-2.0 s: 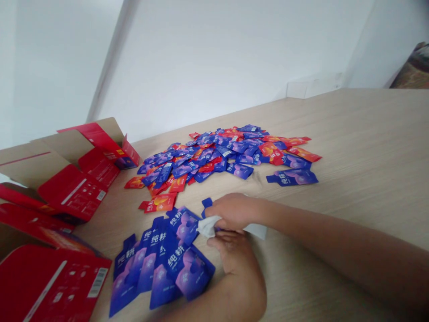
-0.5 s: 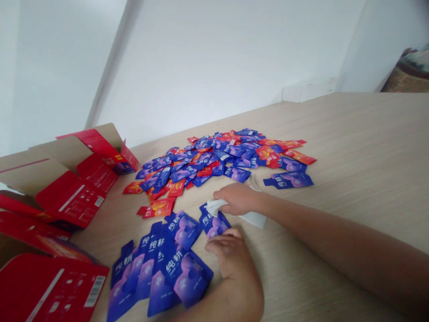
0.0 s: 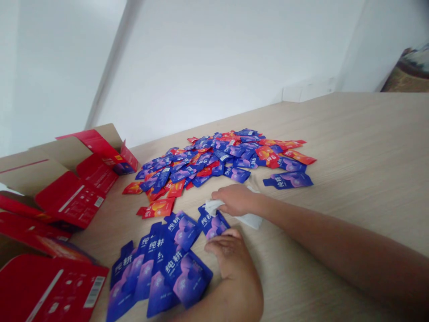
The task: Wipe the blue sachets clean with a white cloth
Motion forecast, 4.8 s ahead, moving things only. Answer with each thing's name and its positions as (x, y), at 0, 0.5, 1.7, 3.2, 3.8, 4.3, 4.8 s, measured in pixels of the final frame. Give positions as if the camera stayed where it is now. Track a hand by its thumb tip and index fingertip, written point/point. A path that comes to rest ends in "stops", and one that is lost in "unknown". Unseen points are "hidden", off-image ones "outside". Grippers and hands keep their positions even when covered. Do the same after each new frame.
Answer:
white cloth: (217, 207) (214, 209) (214, 212) (210, 230) (210, 228) (210, 220) (211, 211)
right hand: (219, 209)/(215, 201) (217, 213)/(213, 206) (219, 216)/(213, 208) (212, 229)/(209, 221) (213, 230)/(210, 221) (213, 225)/(210, 217) (215, 216)/(211, 208)

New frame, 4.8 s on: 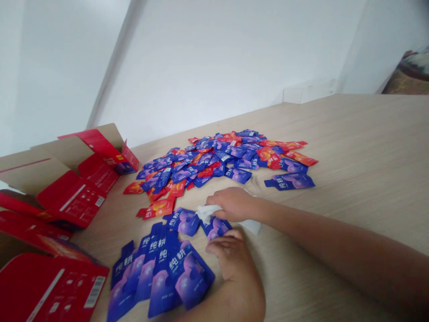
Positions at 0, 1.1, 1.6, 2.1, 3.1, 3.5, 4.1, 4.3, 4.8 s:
white cloth: (212, 212) (216, 210) (213, 216) (212, 228) (211, 213) (216, 212) (216, 210) (209, 217) (217, 209)
right hand: (216, 217)/(212, 209) (219, 215)/(215, 206) (217, 221)/(213, 212) (215, 232)/(212, 223) (214, 218)/(211, 210) (218, 217)/(214, 208) (219, 215)/(215, 206) (214, 223)/(210, 213) (219, 214)/(215, 204)

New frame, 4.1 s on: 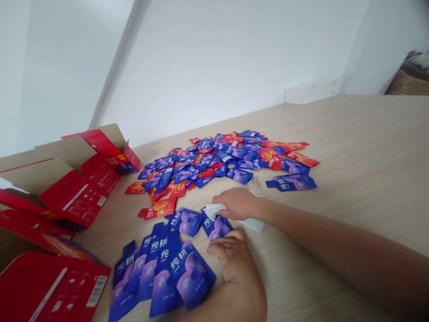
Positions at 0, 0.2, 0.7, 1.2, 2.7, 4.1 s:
white cloth: (217, 210) (210, 217) (218, 209) (215, 219) (217, 210) (219, 208)
right hand: (220, 215)/(216, 206) (215, 223)/(211, 213) (220, 214)/(216, 204) (219, 223)/(215, 214) (220, 213)/(217, 205) (220, 212)/(217, 203)

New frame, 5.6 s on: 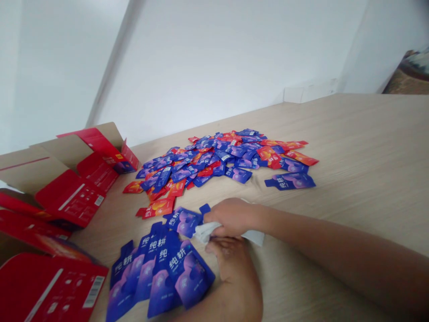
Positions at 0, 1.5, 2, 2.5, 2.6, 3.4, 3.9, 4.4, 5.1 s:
white cloth: (210, 231) (207, 212) (209, 215) (214, 209) (212, 209) (209, 226) (207, 217) (216, 206) (210, 210)
right hand: (213, 233)/(210, 223) (212, 217)/(208, 208) (214, 219)/(210, 210) (216, 213)/(213, 204) (215, 212)/(212, 204) (212, 228)/(210, 220) (212, 220)/(208, 211) (217, 209)/(215, 201) (214, 216)/(211, 208)

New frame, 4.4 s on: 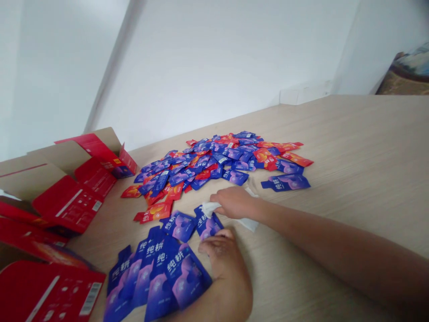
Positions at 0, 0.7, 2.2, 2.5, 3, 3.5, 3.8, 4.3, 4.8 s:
white cloth: (213, 208) (207, 213) (213, 209) (208, 226) (206, 230) (207, 224) (211, 212) (210, 213) (208, 214)
right hand: (215, 212)/(213, 204) (211, 219)/(208, 211) (215, 214)/(212, 205) (212, 229)/(209, 220) (209, 232)/(207, 223) (210, 227)/(207, 217) (213, 218)/(211, 208) (212, 219)/(210, 209) (211, 220)/(209, 211)

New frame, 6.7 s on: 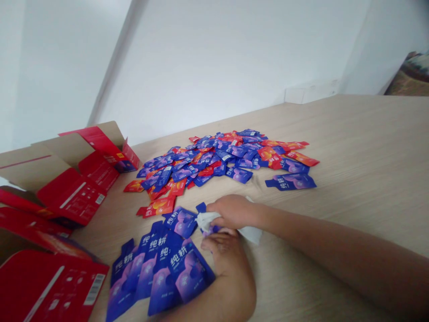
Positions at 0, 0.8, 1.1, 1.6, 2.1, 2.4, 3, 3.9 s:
white cloth: (211, 220) (215, 206) (210, 222) (210, 220) (213, 215) (206, 231) (204, 222) (215, 210)
right hand: (214, 224)/(211, 214) (217, 212)/(215, 203) (213, 226)/(211, 216) (214, 225)/(211, 214) (215, 221)/(212, 212) (211, 233)/(209, 224) (210, 226)/(200, 213) (217, 213)/(211, 206)

